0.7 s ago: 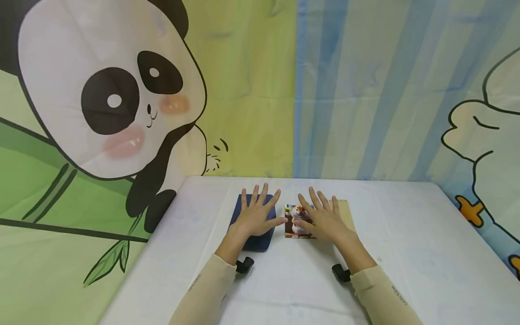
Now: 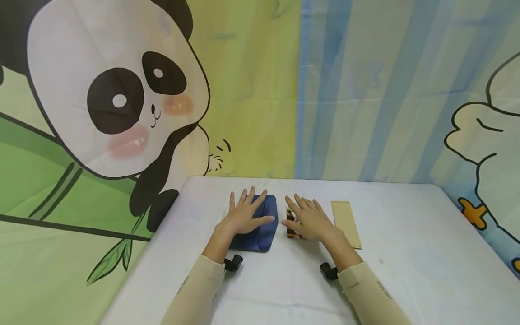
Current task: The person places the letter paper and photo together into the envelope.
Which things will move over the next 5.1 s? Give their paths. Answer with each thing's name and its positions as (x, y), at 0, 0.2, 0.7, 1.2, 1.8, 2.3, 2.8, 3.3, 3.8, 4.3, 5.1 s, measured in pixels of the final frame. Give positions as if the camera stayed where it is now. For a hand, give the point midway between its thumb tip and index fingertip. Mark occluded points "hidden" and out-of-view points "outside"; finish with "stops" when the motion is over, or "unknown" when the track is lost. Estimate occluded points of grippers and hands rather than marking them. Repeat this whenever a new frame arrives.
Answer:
left hand: (266, 206) (266, 208) (264, 209) (263, 210) (260, 215) (265, 216) (265, 218) (264, 223) (261, 223) (254, 228) (257, 227)
right hand: (283, 211) (281, 211) (277, 207) (270, 212) (266, 230) (268, 234) (269, 235) (269, 233) (270, 233) (271, 234) (275, 235)

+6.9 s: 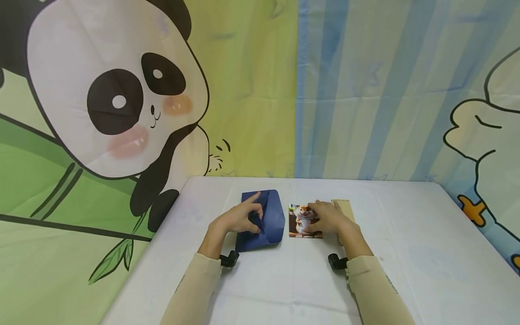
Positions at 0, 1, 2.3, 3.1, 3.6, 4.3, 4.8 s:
cartoon hamster photo: (306, 220) (305, 219) (297, 198) (287, 206) (281, 213) (274, 218) (272, 216)
right hand: (305, 217) (307, 212) (306, 196) (292, 201) (286, 207) (278, 214) (275, 213)

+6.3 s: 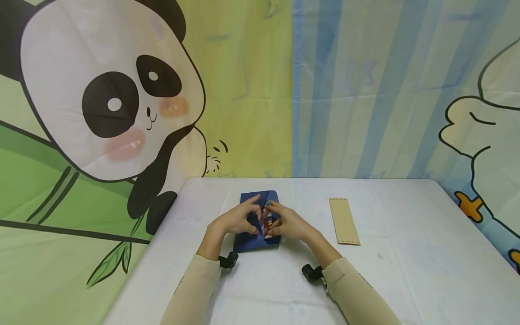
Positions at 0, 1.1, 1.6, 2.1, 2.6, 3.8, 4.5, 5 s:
right hand: (268, 218) (264, 225) (263, 225) (261, 229) (262, 228) (287, 207) (303, 198) (315, 197)

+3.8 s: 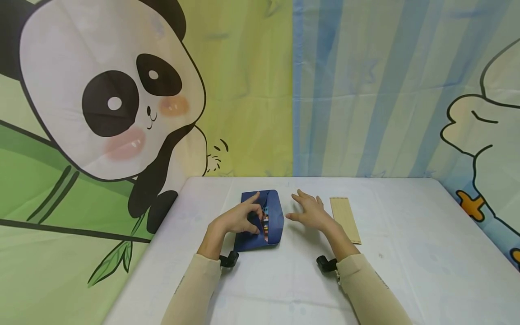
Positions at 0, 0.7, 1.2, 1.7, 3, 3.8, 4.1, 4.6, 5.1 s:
right hand: (288, 206) (304, 198) (315, 196) (328, 197) (337, 206) (336, 210) (336, 211) (336, 211) (337, 216)

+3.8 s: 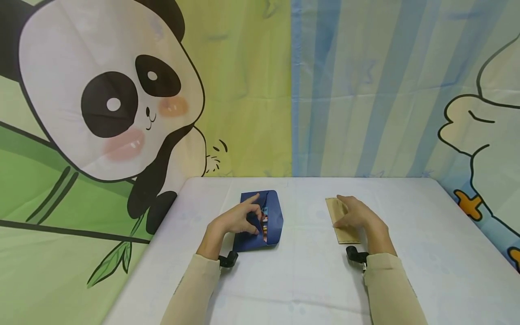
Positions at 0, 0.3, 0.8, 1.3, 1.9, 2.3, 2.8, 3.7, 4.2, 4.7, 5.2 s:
folded tan letter paper: (343, 220) (342, 220) (340, 218) (339, 220) (332, 216) (330, 211) (326, 202) (323, 202) (313, 200) (298, 200) (289, 203)
right hand: (335, 210) (335, 211) (335, 211) (335, 215) (329, 211) (327, 206) (326, 199) (325, 198) (316, 197) (301, 198) (293, 201)

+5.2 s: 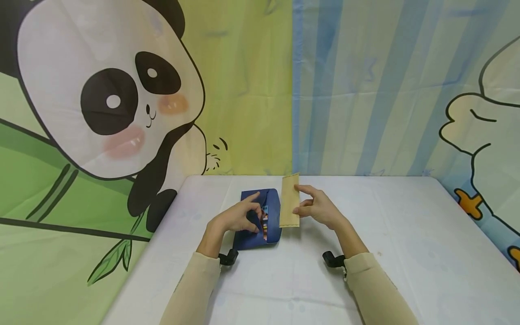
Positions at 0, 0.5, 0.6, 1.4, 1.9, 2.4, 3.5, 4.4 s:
folded tan letter paper: (290, 201) (282, 204) (280, 206) (275, 213) (273, 214) (273, 215) (270, 217) (267, 219)
right hand: (294, 200) (286, 203) (284, 205) (277, 211) (276, 213) (276, 213) (273, 217) (268, 221)

